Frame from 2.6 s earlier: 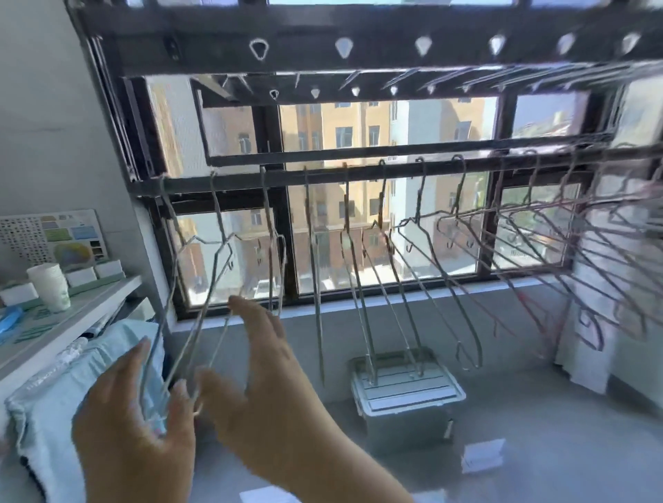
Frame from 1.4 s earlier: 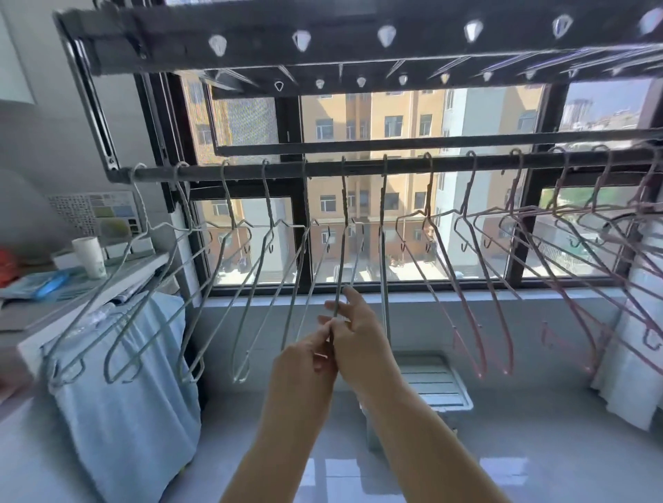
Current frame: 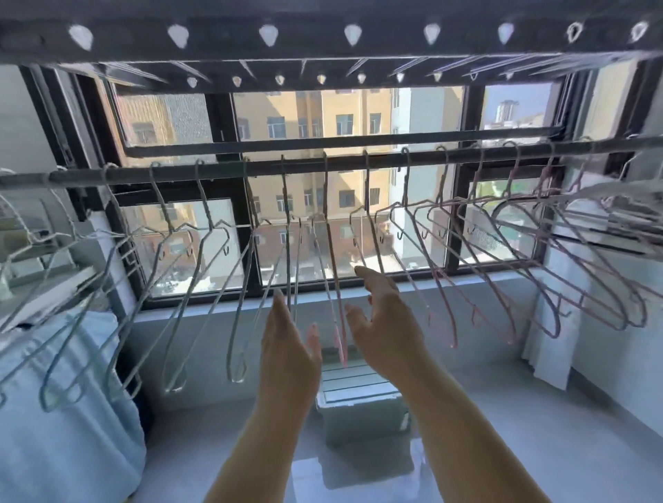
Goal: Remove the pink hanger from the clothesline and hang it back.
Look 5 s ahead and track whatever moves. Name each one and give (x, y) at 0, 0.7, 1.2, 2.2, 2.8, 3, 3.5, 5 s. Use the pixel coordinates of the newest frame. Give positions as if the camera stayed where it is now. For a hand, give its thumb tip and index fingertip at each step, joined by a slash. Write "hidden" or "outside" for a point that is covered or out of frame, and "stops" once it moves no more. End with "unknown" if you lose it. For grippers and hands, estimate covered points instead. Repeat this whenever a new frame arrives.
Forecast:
pale green wire hanger: (291, 275) (317, 270) (319, 272) (308, 272) (329, 280) stops
pink wire hanger: (334, 275) (347, 258) (364, 259) (353, 274) (371, 273) stops
pink wire hanger: (378, 254) (378, 254) (378, 254) (378, 254) (400, 258) (404, 256) (393, 252) (419, 261)
pink wire hanger: (425, 264) (425, 264) (425, 264) (425, 264) (425, 264) (425, 264) (425, 264) (446, 248)
left hand: (315, 322)/(277, 283) (307, 312)/(297, 287) (311, 318)/(300, 288) (315, 322)/(299, 288) (414, 294)/(411, 267) (416, 294)/(414, 266) (414, 326)/(411, 276) (457, 306)/(430, 262)
right hand: (345, 297)/(354, 256) (347, 277)/(349, 254) (360, 277)/(359, 254) (359, 293)/(360, 263) (410, 290)/(414, 253) (414, 288)/(422, 254) (413, 287)/(402, 265) (452, 271)/(444, 251)

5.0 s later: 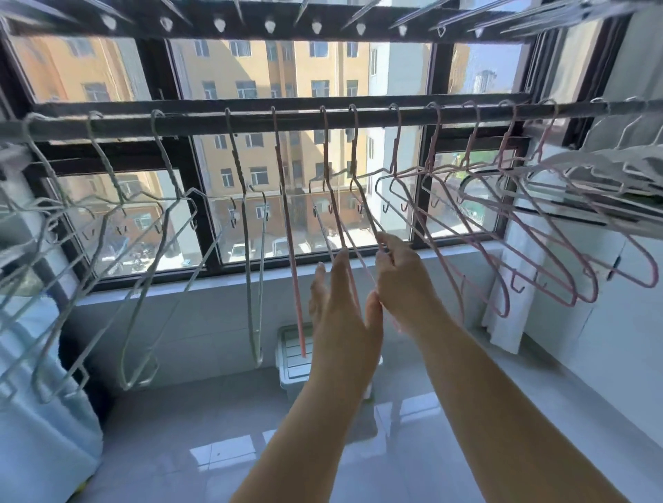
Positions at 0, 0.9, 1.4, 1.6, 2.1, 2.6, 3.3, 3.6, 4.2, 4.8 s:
pink wire hanger: (338, 239) (318, 242) (312, 240) (317, 241) (328, 241) (334, 250) stops
pink wire hanger: (370, 223) (370, 236) (381, 214) (381, 214) (382, 219) (374, 244) stops
pink wire hanger: (423, 236) (423, 236) (423, 236) (423, 236) (423, 236) (423, 236) (411, 226) (409, 223) (420, 220) (416, 224)
pink wire hanger: (463, 236) (463, 236) (463, 236) (463, 236) (463, 236) (463, 236) (447, 217) (453, 216) (456, 216) (463, 220)
left hand: (378, 289)/(350, 240) (330, 274)/(317, 253) (317, 271)/(304, 249) (321, 271)/(307, 249) (333, 268)/(321, 247) (352, 282)/(314, 256) (443, 267)/(413, 233) (432, 249)/(409, 225) (439, 250)/(417, 225) (451, 249)/(411, 223)
right hand: (379, 249)/(375, 227) (369, 257)/(388, 213) (351, 262)/(347, 220) (351, 266)/(347, 223) (384, 265)/(379, 227) (481, 266)/(477, 236) (461, 248)/(454, 236) (470, 237)/(463, 222) (476, 237)/(464, 228) (495, 250)/(491, 227)

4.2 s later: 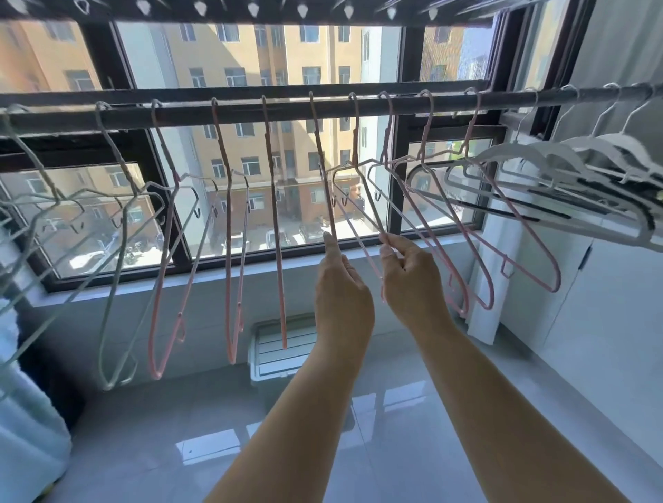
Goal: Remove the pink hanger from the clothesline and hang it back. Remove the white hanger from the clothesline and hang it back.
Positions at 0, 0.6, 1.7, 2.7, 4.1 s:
pink wire hanger: (330, 223) (318, 229) (342, 247) stops
pink wire hanger: (370, 218) (369, 223) (380, 239) stops
pink wire hanger: (417, 223) (417, 223) (417, 223) (432, 210) (424, 210)
pink wire hanger: (454, 228) (454, 228) (454, 228) (455, 203) (475, 204)
left hand: (344, 256)/(326, 229) (349, 256)/(311, 228) (487, 289)/(461, 244) (443, 236)/(419, 220) (453, 247)/(418, 221)
right hand: (384, 242)/(379, 230) (392, 258)/(397, 231) (512, 282)/(510, 247) (465, 224)/(446, 214) (482, 222)/(471, 215)

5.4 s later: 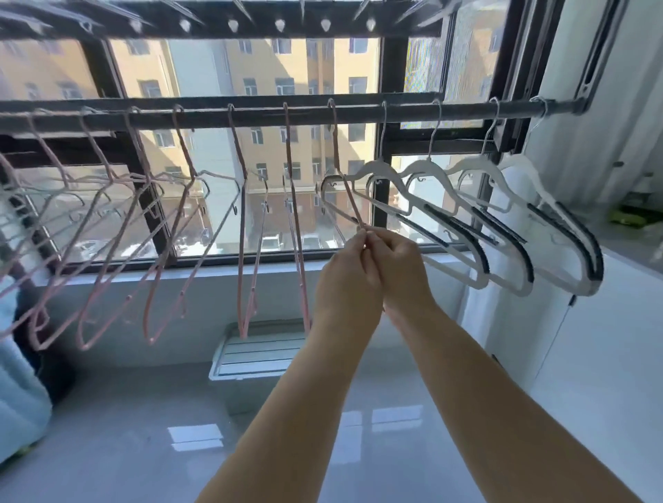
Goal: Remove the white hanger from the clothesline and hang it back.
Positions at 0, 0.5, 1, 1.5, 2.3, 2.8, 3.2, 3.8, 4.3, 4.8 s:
pink wire hanger: (348, 213) (360, 220) (355, 240) stops
white hanger with black grips: (404, 218) (404, 218) (386, 212) (403, 207) (402, 210) (417, 217) (415, 214) (421, 215) (417, 217) (413, 211)
white hanger with black grips: (454, 220) (454, 220) (454, 220) (454, 220) (454, 220) (454, 220) (449, 208) (468, 207) (494, 208) (523, 205)
white hanger with black grips: (513, 218) (513, 218) (513, 218) (513, 218) (513, 218) (513, 218) (513, 218) (513, 218) (513, 218) (505, 204)
left hand: (365, 245)/(370, 224) (378, 254)/(373, 230) (457, 278)/(434, 243) (440, 293)/(442, 244) (438, 297)/(442, 252) (474, 281)/(435, 237) (500, 260)/(450, 218) (503, 268)/(455, 221) (506, 274)/(451, 229) (522, 254)/(486, 209)
right hand: (369, 236)/(349, 239) (397, 248)/(394, 222) (436, 237)/(429, 229) (444, 237)/(426, 231) (434, 241)/(418, 238) (499, 227)/(503, 201) (474, 229)/(459, 231) (479, 226)/(462, 223) (495, 227)/(477, 233) (539, 211)/(538, 184)

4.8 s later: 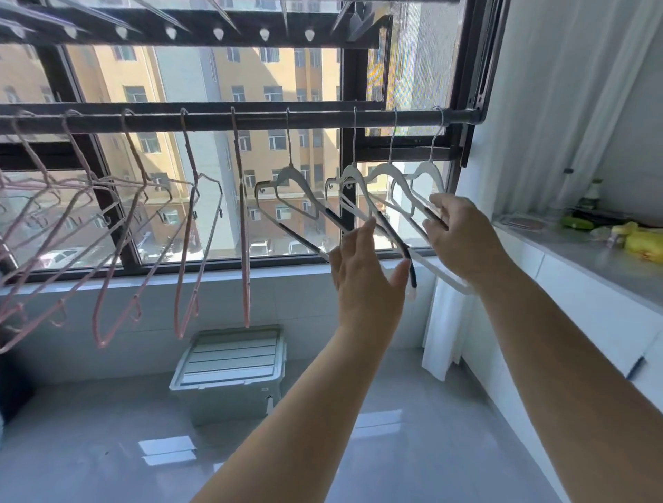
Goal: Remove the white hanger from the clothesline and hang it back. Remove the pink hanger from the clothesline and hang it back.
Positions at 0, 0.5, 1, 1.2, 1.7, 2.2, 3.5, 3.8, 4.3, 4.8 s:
pink wire hanger: (246, 244) (246, 244) (246, 244) (246, 244) (246, 244) (246, 244) (246, 244) (235, 231) (258, 231) (278, 232)
white hanger with black grips: (306, 216) (306, 216) (306, 216) (306, 216) (306, 216) (308, 218) (352, 220) stops
white hanger with black grips: (371, 213) (371, 213) (371, 213) (371, 213) (371, 213) (367, 203) (397, 218) stops
white hanger with black grips: (412, 207) (408, 202) (415, 201) (414, 201) (405, 203) (431, 218) stops
left hand: (403, 255)/(372, 212) (428, 266)/(400, 220) (429, 272)/(401, 223) (431, 274)/(403, 223) (394, 271)/(344, 228) (372, 273)/(340, 234) (272, 258)/(247, 220) (240, 280)/(229, 259) (263, 300)/(253, 263) (291, 298)/(280, 260)
right hand: (427, 214)/(431, 189) (414, 227)/(422, 205) (439, 222)/(427, 210) (437, 221)/(427, 211) (381, 221)/(389, 198) (389, 227)/(382, 212) (271, 231)/(273, 207) (228, 261)/(241, 246) (250, 263)/(256, 239) (277, 260)/(277, 237)

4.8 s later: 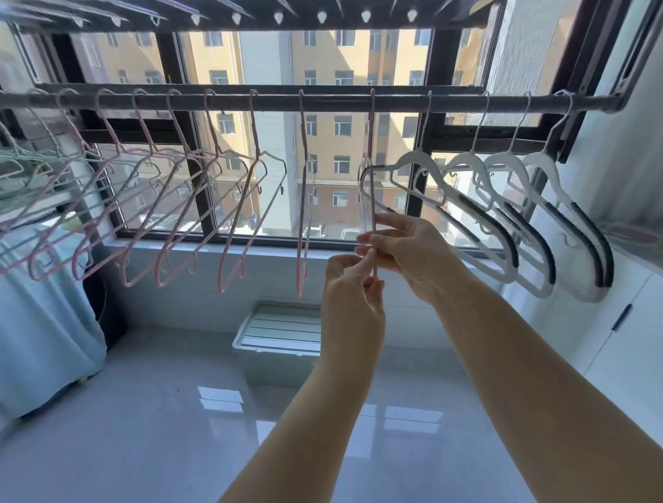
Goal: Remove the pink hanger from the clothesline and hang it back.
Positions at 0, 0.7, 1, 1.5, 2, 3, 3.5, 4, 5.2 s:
pink wire hanger: (195, 218) (195, 218) (195, 218) (195, 218) (195, 218) (195, 218) (195, 218) (195, 218) (183, 207)
pink wire hanger: (243, 220) (243, 220) (243, 220) (243, 220) (243, 220) (217, 203) (221, 203) (238, 202) (215, 216)
pink wire hanger: (305, 223) (305, 223) (281, 221) (294, 216) (299, 218) (288, 222) stops
pink wire hanger: (372, 213) (352, 218) stops
left hand: (382, 276)/(376, 238) (292, 264)/(281, 229) (270, 281)/(272, 256) (277, 277)/(283, 250) (232, 265)/(227, 250) (162, 263)/(157, 229) (186, 266)/(193, 239) (210, 262)/(225, 243) (137, 266)/(146, 244)
right hand: (370, 239)/(369, 218) (299, 229)/(309, 199) (266, 252)/(277, 237) (282, 247)/(287, 225) (264, 228)/(286, 196) (170, 226)/(200, 220) (213, 213)/(216, 202) (239, 212)/(242, 200) (151, 211)/(152, 205)

